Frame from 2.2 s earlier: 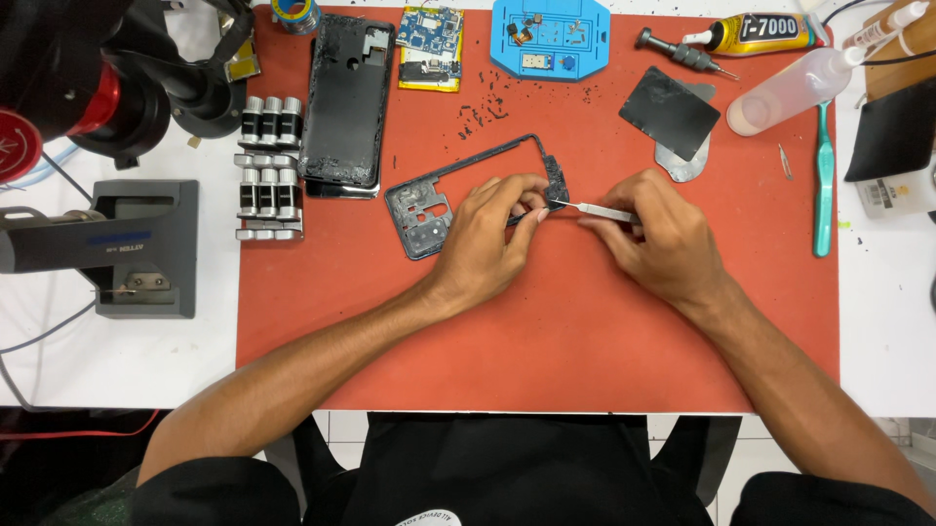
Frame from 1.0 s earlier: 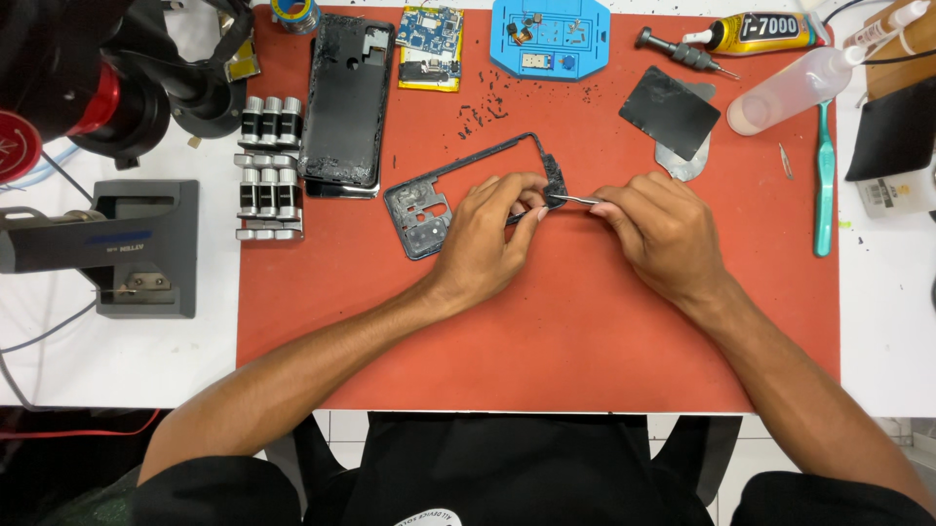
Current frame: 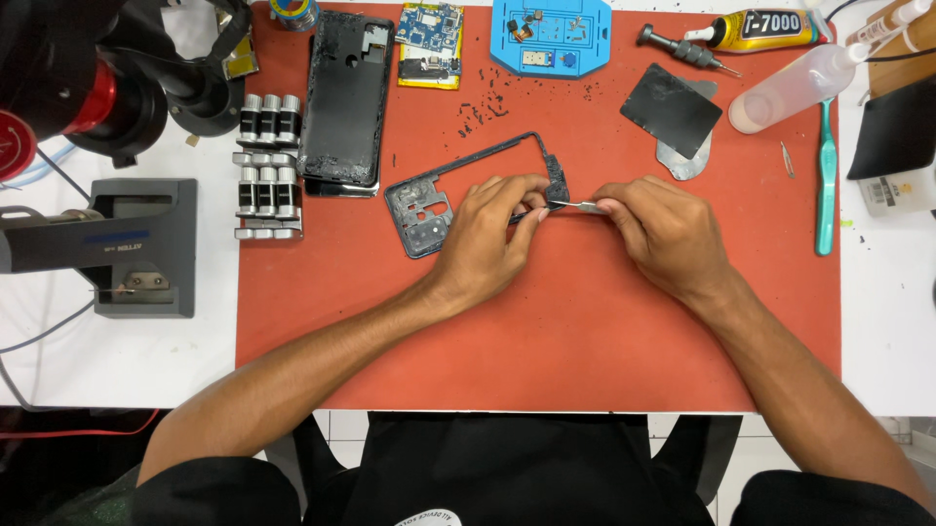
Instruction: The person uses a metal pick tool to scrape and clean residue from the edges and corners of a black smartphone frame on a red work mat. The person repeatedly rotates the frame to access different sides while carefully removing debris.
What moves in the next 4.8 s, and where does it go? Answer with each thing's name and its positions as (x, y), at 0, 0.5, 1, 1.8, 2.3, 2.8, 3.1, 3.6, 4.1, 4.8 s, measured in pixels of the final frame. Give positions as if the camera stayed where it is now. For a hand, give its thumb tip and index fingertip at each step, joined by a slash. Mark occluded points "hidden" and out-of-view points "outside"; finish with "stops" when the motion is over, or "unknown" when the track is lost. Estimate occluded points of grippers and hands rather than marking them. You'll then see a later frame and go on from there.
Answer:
left hand: (540, 212)/(549, 186) (537, 212)/(549, 182) (534, 208)/(546, 178) (538, 202)/(548, 170) (538, 198)/(546, 165) (541, 200)/(548, 168) (541, 199)/(549, 167) (541, 201)/(549, 168) (548, 205)/(556, 173) (544, 203)/(558, 164)
right hand: (600, 197)/(595, 198) (595, 204)/(598, 205) (588, 210)/(599, 201) (592, 203)/(594, 205) (585, 207)/(597, 202) (582, 215)/(599, 213) (590, 211)/(583, 209) (585, 213)/(606, 213) (600, 197)/(587, 197) (595, 202)/(581, 194)

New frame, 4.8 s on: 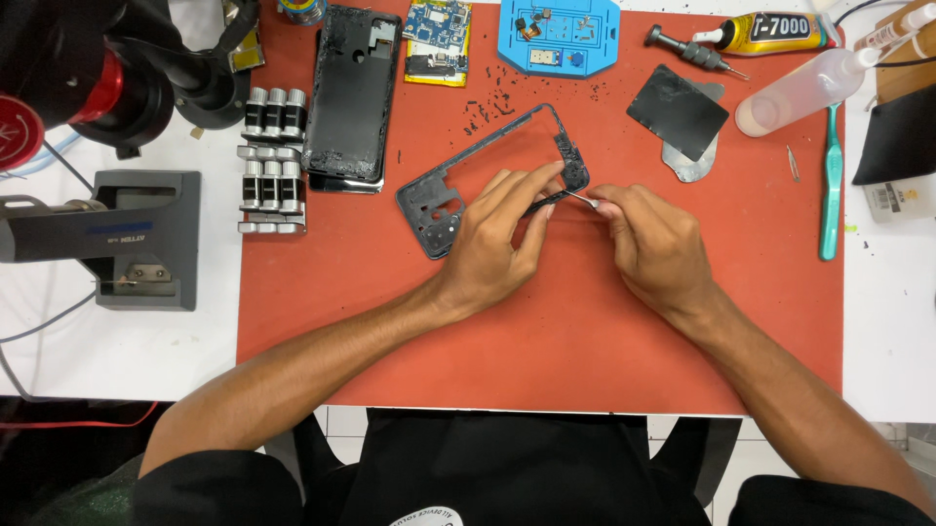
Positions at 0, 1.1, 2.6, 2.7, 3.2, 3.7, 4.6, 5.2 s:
black smartphone frame: (490, 181) (502, 244) (506, 255) stops
left hand: (550, 202)/(565, 163) (535, 195)/(566, 149) (546, 192)/(545, 171) (545, 192)/(546, 170) (544, 194)/(545, 172) (542, 200)/(541, 175) (553, 273)/(547, 165) unknown
right hand: (601, 203)/(587, 194) (600, 205)/(608, 199) (593, 203)/(590, 198) (597, 204)/(588, 200) (595, 205)/(603, 201) (592, 205)/(608, 195) (590, 213)/(603, 203) (599, 203)/(613, 204)

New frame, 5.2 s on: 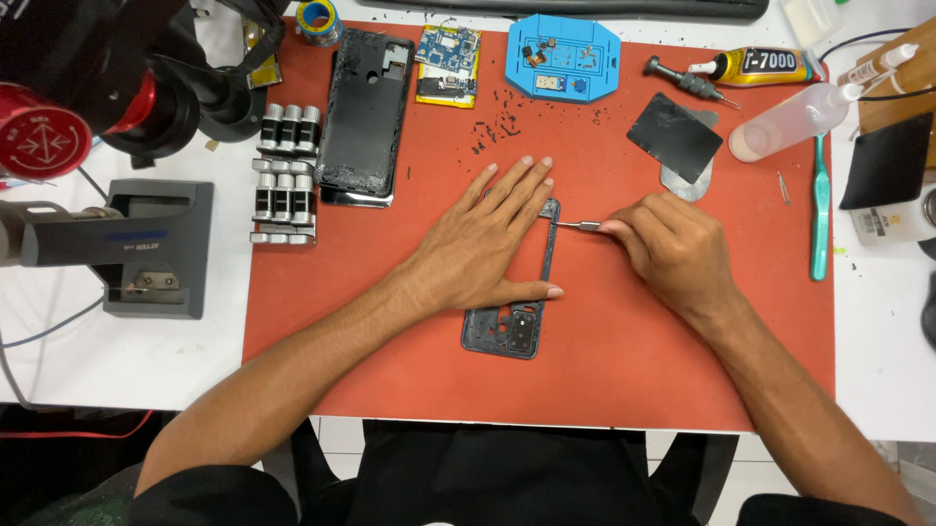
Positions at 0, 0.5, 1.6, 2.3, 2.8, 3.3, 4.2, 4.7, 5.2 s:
right hand: (602, 221)/(615, 223) (602, 225)/(620, 222) (610, 229)/(616, 219) (595, 240)/(607, 220) (602, 228)/(604, 221) (600, 222)/(604, 212) (602, 228)/(606, 223) (592, 235)/(596, 222) (585, 242)/(590, 221)

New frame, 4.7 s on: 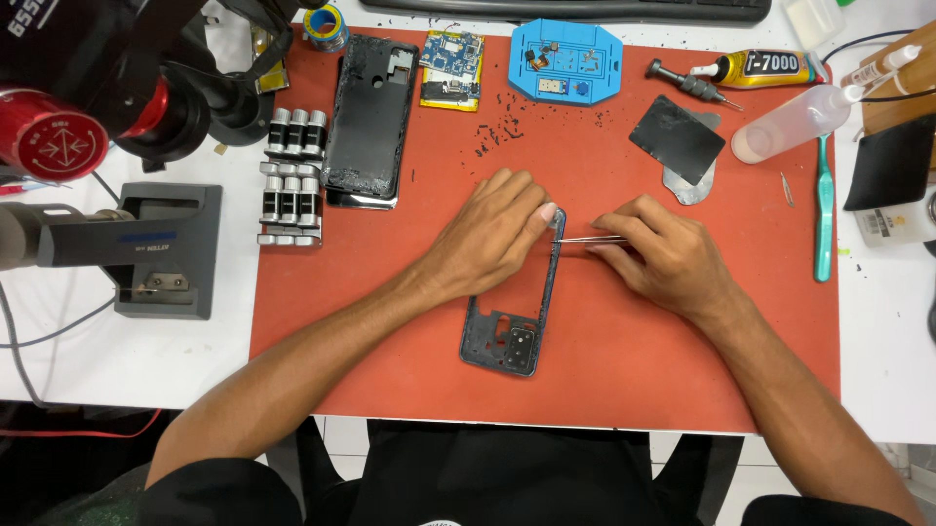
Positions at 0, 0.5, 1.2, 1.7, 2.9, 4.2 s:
metal pick tool: (617, 240) (617, 235) (631, 238) (645, 266) (641, 246) (634, 246)
left hand: (550, 211)/(549, 214) (538, 194)/(537, 215) (560, 231)/(572, 200) (566, 272)/(561, 267) (543, 188)/(533, 190) (540, 237)/(538, 225)
right hand: (595, 237)/(598, 224) (588, 244)/(592, 223) (607, 229)/(595, 219) (587, 270)/(614, 276) (583, 247)/(600, 230) (596, 238)/(599, 246)

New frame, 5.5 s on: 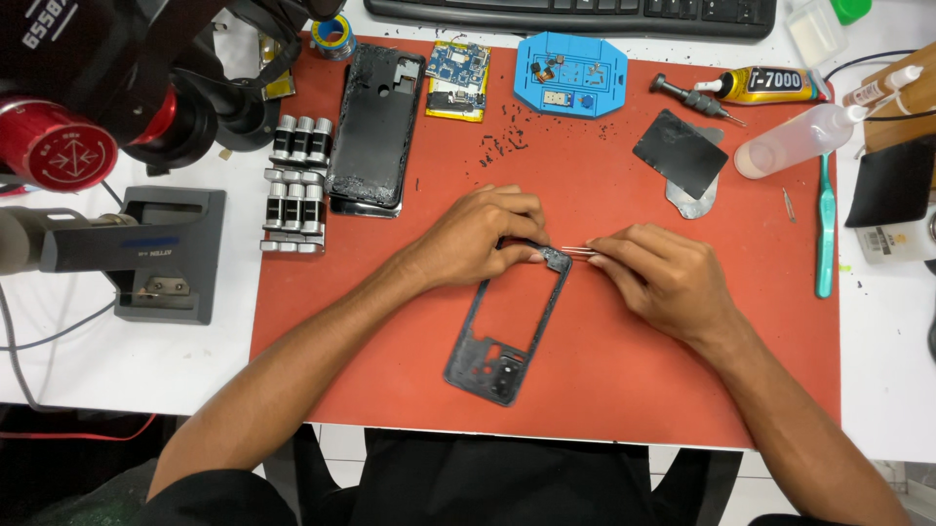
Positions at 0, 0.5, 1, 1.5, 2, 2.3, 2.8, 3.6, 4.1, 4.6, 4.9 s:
black smartphone frame: (509, 321) (484, 305) stops
metal pick tool: (629, 256) (631, 275) (632, 285) (625, 287) (632, 286) (633, 280) (626, 269) (633, 283) (631, 286) (633, 279) (629, 279)
right hand: (598, 252)/(597, 252) (587, 270)/(589, 270) (590, 275)/(592, 277) (585, 274)/(585, 278) (588, 271)/(590, 281) (591, 270)/(588, 277) (592, 263)/(586, 272) (591, 283)/(588, 281) (584, 284)/(580, 280) (585, 282)/(575, 274) (597, 276)/(578, 282)

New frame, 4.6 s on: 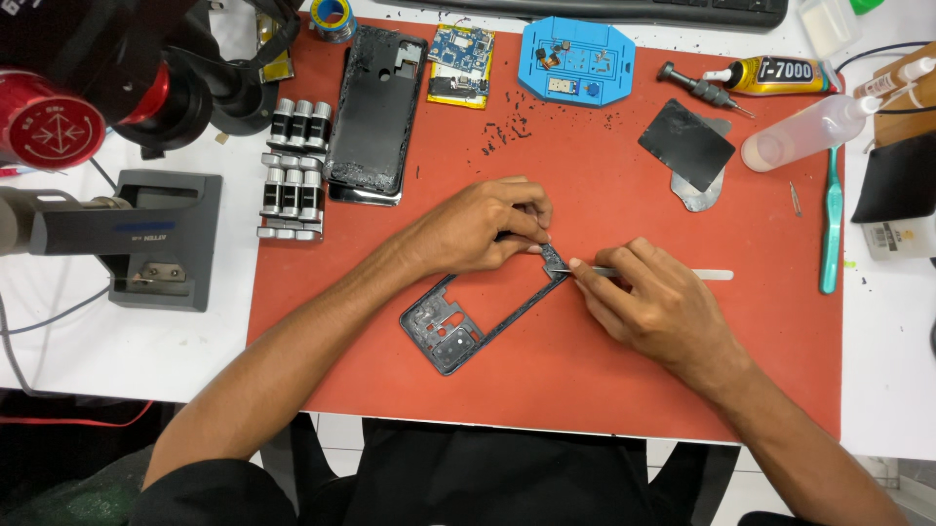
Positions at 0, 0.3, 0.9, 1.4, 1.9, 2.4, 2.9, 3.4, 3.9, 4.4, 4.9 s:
metal pick tool: (638, 272) (633, 272) (634, 267) (633, 258) (628, 259) (628, 272) (629, 265) (631, 261) (631, 251) (624, 258) (620, 266)
right hand: (589, 274)/(578, 266) (601, 269)/(581, 275) (599, 267)/(593, 264) (597, 256)/(608, 238) (613, 244)/(634, 252) (598, 268)/(599, 266) (601, 264)/(599, 262) (595, 261)/(595, 257) (602, 253)/(601, 246) (602, 252)/(615, 248) (604, 264)/(614, 266)

